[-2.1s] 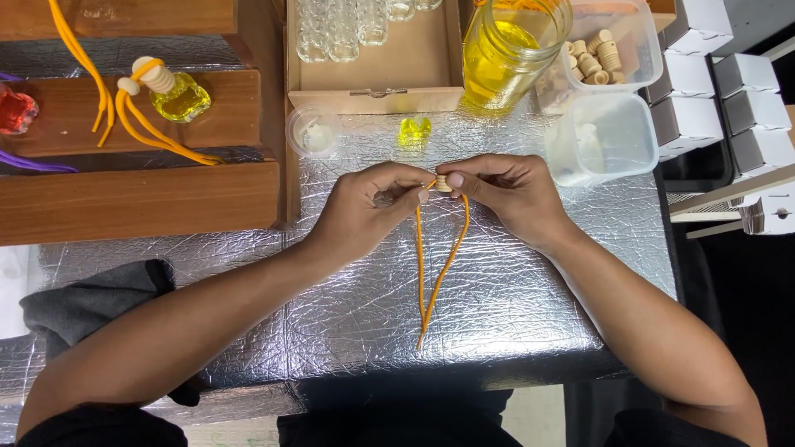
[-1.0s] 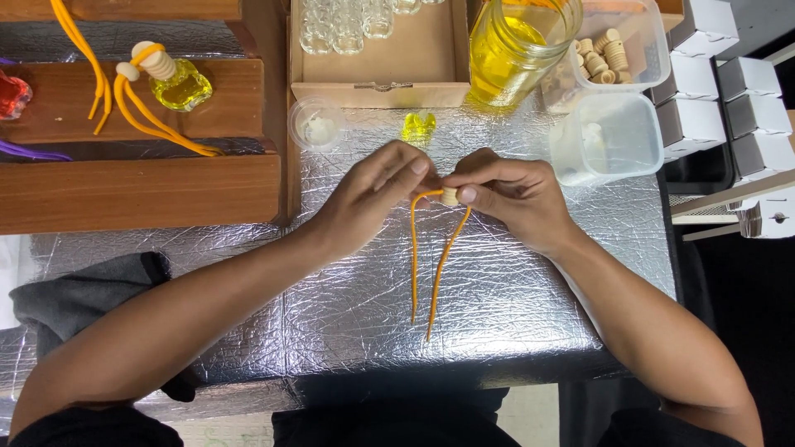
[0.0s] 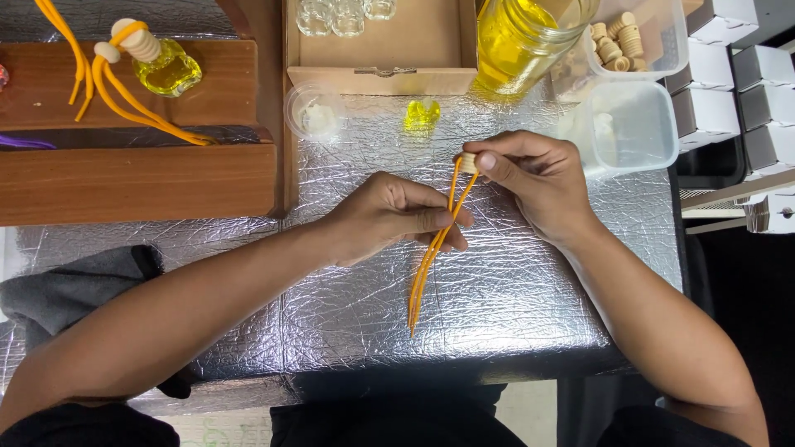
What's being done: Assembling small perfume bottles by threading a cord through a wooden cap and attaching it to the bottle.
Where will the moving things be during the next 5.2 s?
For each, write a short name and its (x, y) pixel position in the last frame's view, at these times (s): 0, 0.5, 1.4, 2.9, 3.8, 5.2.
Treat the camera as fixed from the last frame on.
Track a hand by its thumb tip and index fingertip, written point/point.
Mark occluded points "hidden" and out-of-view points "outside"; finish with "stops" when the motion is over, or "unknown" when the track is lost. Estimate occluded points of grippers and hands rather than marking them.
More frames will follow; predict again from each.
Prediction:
ribbed wooden cap: (468, 163) (474, 148) (481, 133) (450, 176) (485, 138) (476, 136)
orange cord: (439, 240) (455, 237) (464, 234) (439, 249) (466, 223) (463, 231)
left hand: (451, 219)/(468, 224) (460, 264)/(463, 263) (461, 294)/(460, 290) (427, 193)/(434, 165) (452, 254)/(478, 252) (453, 312)/(455, 312)
right hand: (478, 159)/(470, 146) (483, 137)/(476, 128) (492, 124)/(484, 115) (458, 171)/(449, 160) (496, 134)/(487, 120) (480, 130)/(473, 119)

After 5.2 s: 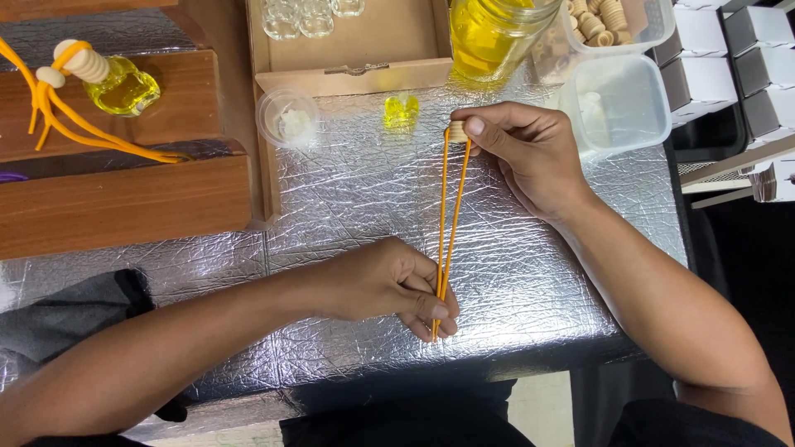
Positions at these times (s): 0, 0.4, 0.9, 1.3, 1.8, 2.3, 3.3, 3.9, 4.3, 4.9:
ribbed wooden cap: (458, 130) (459, 126) (458, 129) (461, 122) (457, 131) (457, 131) (450, 151) (445, 163) stops
small glass bottle of yellow perfume: (400, 113) (400, 113) (400, 113) (400, 113) (400, 113) (417, 118) (438, 178) (437, 185) (429, 185) (439, 185)
left hand: (447, 316)/(451, 315) (443, 318)/(452, 312) (443, 323)/(450, 316) (453, 308)/(456, 307) (401, 160)/(419, 137) (418, 181)/(427, 131) (437, 198)/(427, 156) (425, 189)/(439, 174) (418, 182)/(426, 178) (428, 192)/(427, 175)
right hand: (461, 123)/(454, 112) (465, 120)/(457, 109) (462, 122)/(454, 111) (470, 114)/(463, 102) (462, 124)/(458, 111) (464, 123)/(457, 109) (461, 155)/(457, 132) (454, 173)/(450, 144) stops

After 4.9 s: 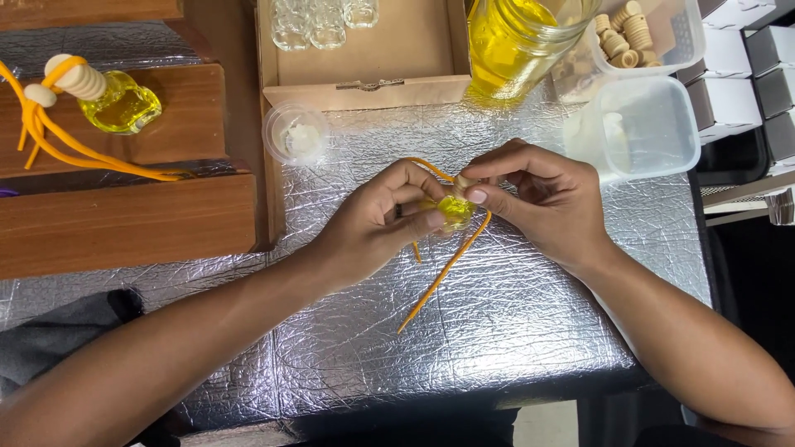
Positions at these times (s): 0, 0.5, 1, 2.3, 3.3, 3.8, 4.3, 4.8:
ribbed wooden cap: (462, 187) (466, 186) (467, 186) (467, 191) (468, 194) (468, 209) (469, 223) (469, 224)
orange cord: (466, 245) (462, 240) (463, 245) (453, 247) (448, 251) (441, 258) (442, 267) (449, 271)
small glass bottle of yellow perfume: (453, 211) (449, 201) (454, 208) (453, 213) (450, 216) (450, 226) (451, 241) (448, 239)
left hand: (444, 220)/(442, 200) (440, 221)/(453, 181) (443, 228)/(436, 198) (445, 231)/(457, 205) (438, 222)/(444, 213) (441, 241)/(453, 222) (444, 262)/(459, 229) (448, 263)/(452, 240)
right hand: (472, 200)/(469, 171) (473, 200)/(474, 170) (475, 196)/(475, 171) (476, 201)/(478, 171) (476, 203)/(464, 181) (473, 214)/(464, 190) (474, 230)/(469, 210) (474, 234)/(473, 215)

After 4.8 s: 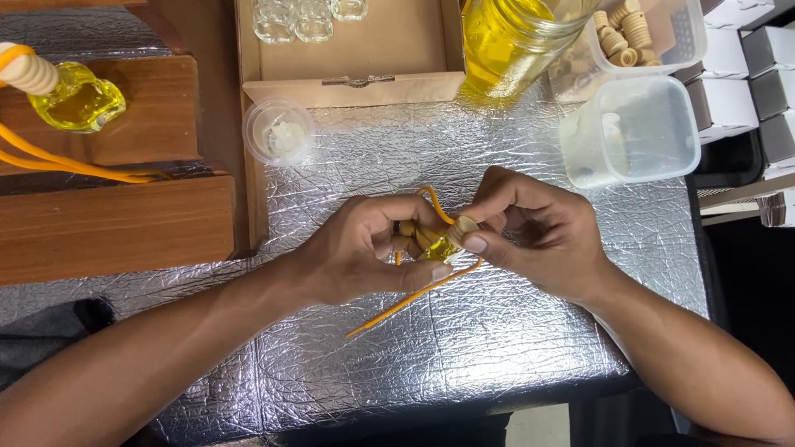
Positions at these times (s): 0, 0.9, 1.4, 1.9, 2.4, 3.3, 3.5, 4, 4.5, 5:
ribbed wooden cap: (462, 230) (456, 223) (463, 190) (461, 147) stops
orange cord: (441, 281) (419, 283) (438, 254) (441, 221) (440, 216) (443, 192) (432, 199) (433, 205) (432, 211) (424, 225)
small glass bottle of yellow perfume: (440, 246) (440, 240) (444, 208) (450, 159) stops
left hand: (440, 273)/(444, 248) (451, 273)/(435, 242) (448, 243)/(454, 199) (383, 243)/(427, 229) (393, 246)/(422, 246) (415, 204)/(428, 197) (425, 209)/(436, 194) (437, 225)/(441, 222) (430, 232)/(440, 232) (416, 211)/(437, 221)
right hand: (468, 241)/(467, 222) (461, 233)/(453, 217) (463, 197)/(453, 176) (467, 159)/(458, 123) (448, 266)/(439, 269) (463, 209)/(466, 209) (450, 216)/(451, 218) (461, 207)/(449, 187) (443, 222)/(436, 189) (445, 214)/(436, 200)

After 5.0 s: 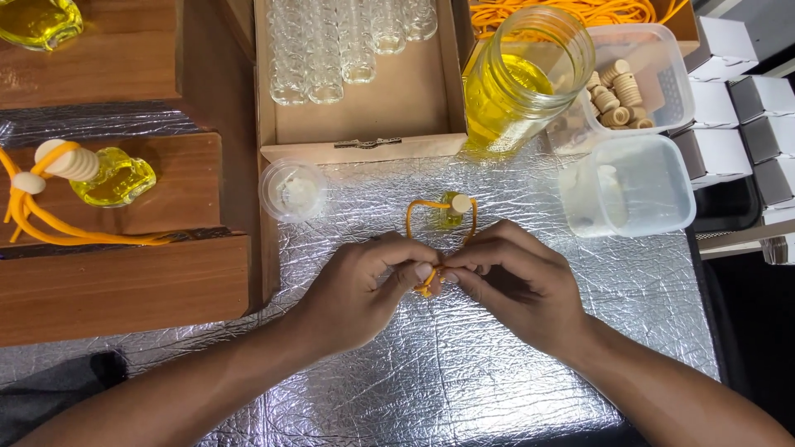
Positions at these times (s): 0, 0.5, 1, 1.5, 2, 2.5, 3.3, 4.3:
orange cord: (430, 279) (442, 274) (413, 245) (452, 277) (439, 257) (441, 263) (438, 259) (470, 282)
left hand: (422, 265)/(442, 275) (426, 273)/(430, 252) (429, 327)/(454, 317) (434, 294)/(432, 265) (427, 278)/(431, 260) (436, 279)/(442, 272) (437, 287)/(437, 283) (448, 293)/(457, 286)
right hand: (450, 270)/(442, 258) (440, 294)/(457, 251) (483, 258)/(494, 243) (468, 280)/(466, 259) (453, 285)/(455, 261) (446, 290)/(460, 264) (447, 282)/(448, 269) (628, 222)/(627, 216)

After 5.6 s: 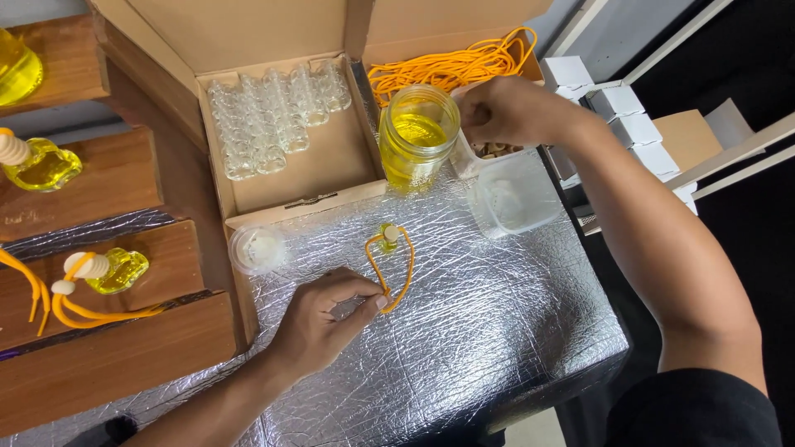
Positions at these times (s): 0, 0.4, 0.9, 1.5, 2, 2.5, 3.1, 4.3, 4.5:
orange cord: (400, 298) (399, 298) (391, 298) (391, 296) (384, 295) (383, 294) (383, 294) (402, 267) (409, 258)
small wooden bead: hidden (505, 160) (407, 261) (398, 265) (388, 279) (386, 281) (385, 286) (382, 275) (390, 265)
left hand: (381, 305)/(388, 298) (382, 306)/(388, 301) (376, 297)/(384, 301) (370, 295)/(383, 296) (374, 295)/(381, 296) (374, 296)/(383, 295) (376, 297)/(383, 292) (375, 286)/(381, 274) (380, 283)/(364, 278)
right hand: (475, 134)/(478, 135) (514, 178)/(514, 171) (410, 268)/(403, 243) (405, 269)/(400, 259) (396, 283)/(381, 269) (395, 284)/(379, 278) (395, 283)/(382, 277) (450, 246)/(447, 243) (477, 245)/(483, 240)

